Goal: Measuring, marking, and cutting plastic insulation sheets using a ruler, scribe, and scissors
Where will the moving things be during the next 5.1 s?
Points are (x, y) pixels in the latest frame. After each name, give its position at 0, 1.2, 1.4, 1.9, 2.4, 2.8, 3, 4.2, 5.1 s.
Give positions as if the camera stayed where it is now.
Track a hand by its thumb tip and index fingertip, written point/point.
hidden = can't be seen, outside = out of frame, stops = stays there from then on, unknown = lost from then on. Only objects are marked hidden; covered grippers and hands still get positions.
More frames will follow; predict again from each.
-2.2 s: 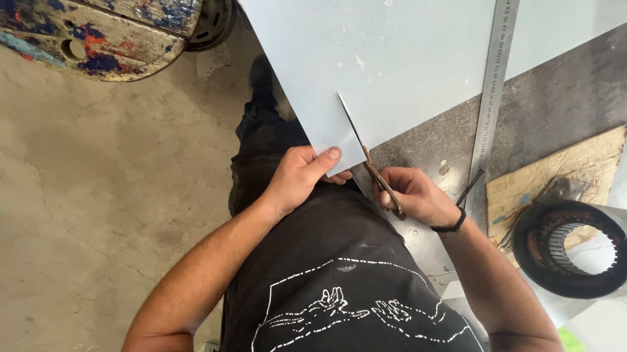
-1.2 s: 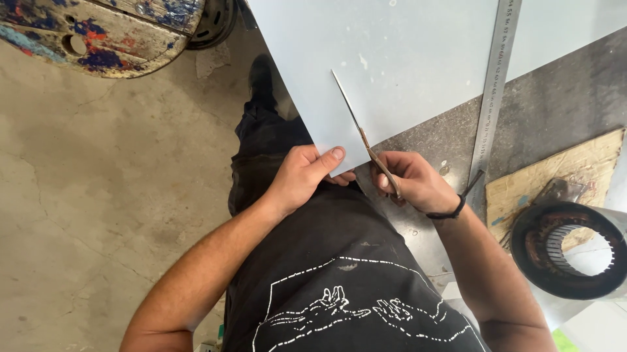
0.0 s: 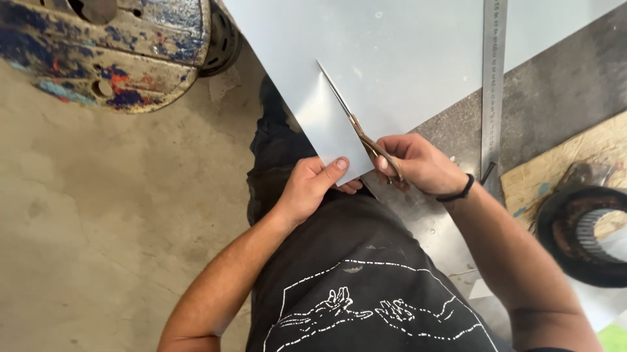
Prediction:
metal scissors: (359, 130) (344, 109) (343, 106) (334, 95) (333, 93) (332, 88) (333, 88) (320, 67) (303, 37)
large translucent plastic sheet: (397, 64) (399, 34) (398, 23) (389, 1) (393, 4) outside outside outside outside
right hand: (371, 163)/(380, 174) (352, 144)/(365, 154) (350, 144)/(363, 152) (344, 136)/(357, 145) (344, 133)/(359, 143) (337, 118)/(352, 133) (337, 119)/(352, 132) (324, 96)/(339, 111) (308, 70)/(327, 88)

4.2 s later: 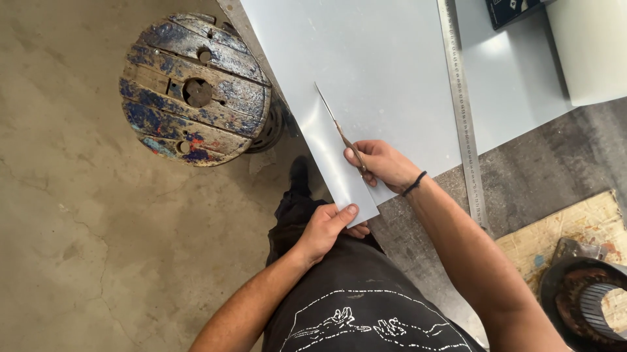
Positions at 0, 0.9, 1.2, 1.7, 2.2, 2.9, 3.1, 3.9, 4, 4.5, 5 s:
metal scissors: (343, 135) (334, 117) (332, 115) (326, 101) (322, 95) (317, 82) (317, 82) (308, 64) (308, 64) (302, 53) (298, 49)
large translucent plastic sheet: (402, 83) (397, 77) (396, 75) (395, 72) (392, 67) (396, 60) (396, 60) (393, 54) (392, 54) (391, 49) (390, 45)
right hand: (345, 153)/(354, 165) (335, 136)/(347, 149) (332, 132)/(345, 146) (327, 119)/(339, 133) (324, 114)/(337, 127) (316, 98)/(330, 113) (317, 98)/(330, 113) (306, 78)/(321, 95) (306, 78)/(321, 94) (302, 69)/(317, 86) (298, 63)/(319, 76)

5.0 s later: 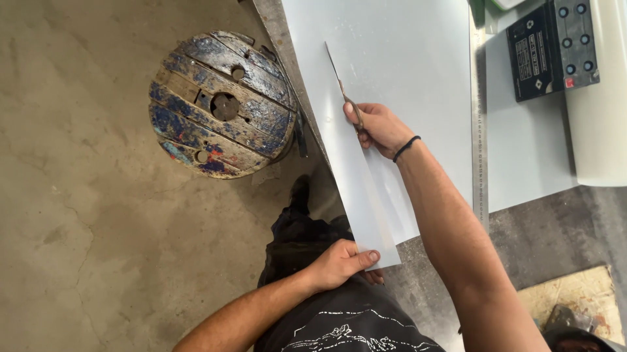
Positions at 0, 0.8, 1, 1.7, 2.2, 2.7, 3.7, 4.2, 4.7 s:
metal scissors: (344, 94) (341, 77) (342, 73) (343, 70) (340, 69) (338, 67) (340, 69) (338, 68) (335, 56)
large translucent plastic sheet: (426, 103) (431, 82) (433, 78) (417, 49) (404, 36) (384, 1) outside outside outside
left hand: (378, 257)/(381, 274) (380, 253)/(384, 274) (383, 252)/(385, 273) (289, 83)/(300, 84) (294, 24)/(297, 40) (297, 28)/(288, 41) (299, 26)/(288, 40) (298, 27)/(285, 35) (298, 27)/(284, 35)
right hand: (342, 106)/(358, 121) (338, 86)/(358, 103) (339, 79)/(357, 98) (345, 76)/(349, 100) (341, 80)/(349, 101) (337, 65)/(347, 93) (337, 76)/(352, 84) (331, 70)/(349, 85) (328, 55)/(348, 75)

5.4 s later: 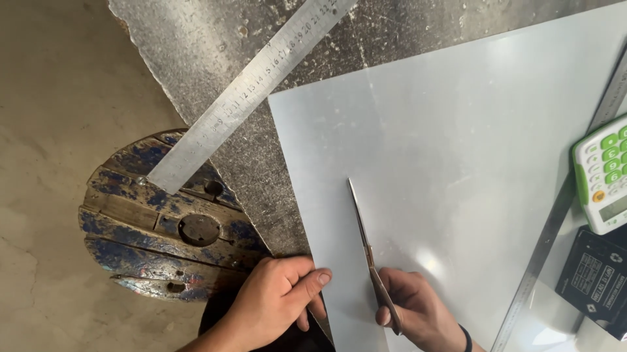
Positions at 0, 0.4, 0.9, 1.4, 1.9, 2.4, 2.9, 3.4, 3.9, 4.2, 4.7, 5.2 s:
metal scissors: (370, 259) (369, 250) (365, 232) (361, 214) (361, 206) (357, 183) (353, 172) outside outside outside outside outside
large translucent plastic sheet: (470, 215) (475, 220) (474, 216) (470, 216) (476, 219) (477, 218) (458, 229) stops
long plastic strip: hidden hidden hidden hidden hidden hidden (320, 210) (326, 328) outside outside outside outside
left hand: (330, 273)/(310, 302) (329, 274)/(315, 304) (329, 275)/(322, 300) (328, 277)/(327, 296) (330, 277)/(327, 297) (330, 276)/(330, 293) (329, 273)/(329, 292) (310, 329)/(311, 323) outside outside outside outside
right hand: (377, 310)/(391, 310) (378, 303)/(389, 302) (375, 287)/(383, 287) (368, 271)/(383, 273) (365, 260)/(379, 263) (362, 240)/(376, 245) (356, 226)/(366, 234) outside outside outside outside outside

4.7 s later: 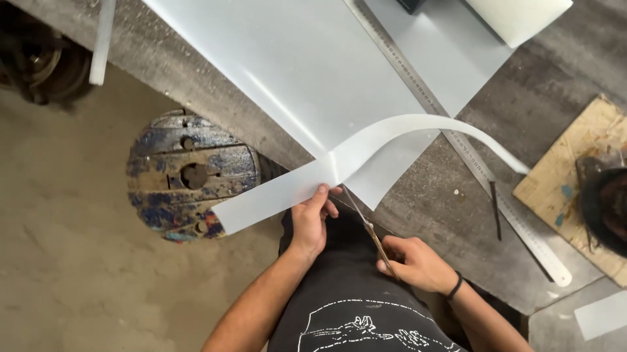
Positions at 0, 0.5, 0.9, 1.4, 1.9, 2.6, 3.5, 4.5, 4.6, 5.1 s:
metal scissors: (370, 229) (379, 219) (385, 208) (383, 210) (380, 211) (379, 210) (380, 205) (444, 188) (432, 171) (409, 156)
large translucent plastic sheet: (338, 68) (338, 68) (338, 68) (338, 68) (338, 68) (338, 68) (338, 68) (338, 68) (313, 42) (313, 38)
long plastic strip: (367, 142) (398, 166) (406, 161) (404, 163) (404, 163) (404, 163) (493, 77) stops
short plastic strip: hidden hidden hidden hidden hidden hidden (308, 185) (246, 124) (244, 100) (273, 80)
left hand: (324, 186)/(329, 187) (362, 197)/(361, 198) (375, 190)/(374, 191) (375, 190)/(374, 191) (371, 191)/(369, 188) (369, 192)/(367, 188) (368, 189)/(367, 191) (294, 116)/(298, 98) (286, 100)/(299, 88) (291, 78)/(317, 63)
right hand: (375, 262)/(391, 264) (379, 255)/(378, 246) (384, 247)/(378, 238) (379, 246)/(375, 238) (375, 246)/(375, 240) (373, 243)/(373, 240) (377, 238)/(382, 243) (406, 206)/(406, 182) (392, 189)/(390, 165) (379, 156)/(387, 144)

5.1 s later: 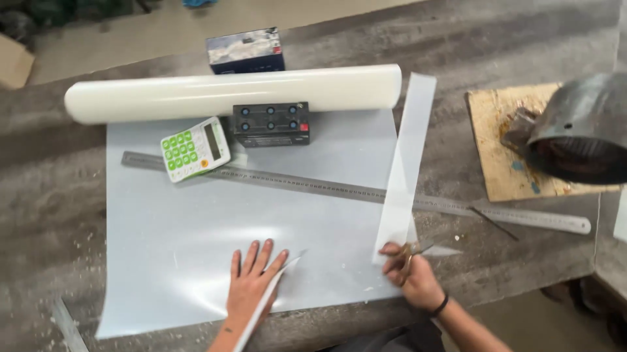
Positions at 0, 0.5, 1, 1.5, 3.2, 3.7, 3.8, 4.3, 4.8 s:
metal scissors: (409, 252) (430, 212) (438, 221) (454, 225) (452, 253) (440, 258) stops
large translucent plastic sheet: (255, 215) (267, 217) (288, 222) (291, 223) (260, 219) stops
short plastic strip: (266, 298) (267, 289) (257, 298) (250, 336) stops
green and white calculator: (195, 150) (195, 150) (195, 150) (195, 150) (195, 150) (195, 143) (205, 138) (171, 216) (166, 218)
black battery: (271, 124) (271, 124) (271, 124) (271, 124) (271, 124) (271, 115) (271, 112) (264, 162) (272, 162)
left hand: (275, 278)/(285, 252) (290, 263)/(294, 242) (312, 300)/(316, 307) outside (70, 318)/(60, 291) (191, 202)/(177, 155) (202, 174)/(188, 130) (181, 271)/(167, 235) (194, 299)/(182, 265)
right hand: (389, 271)/(384, 253) (410, 235)/(408, 226) (433, 259)/(434, 254) (443, 244)/(444, 243) (422, 267)/(437, 287) (271, 163)/(265, 115) (257, 135)/(257, 91) (255, 180)/(251, 145) (282, 258)/(297, 221)

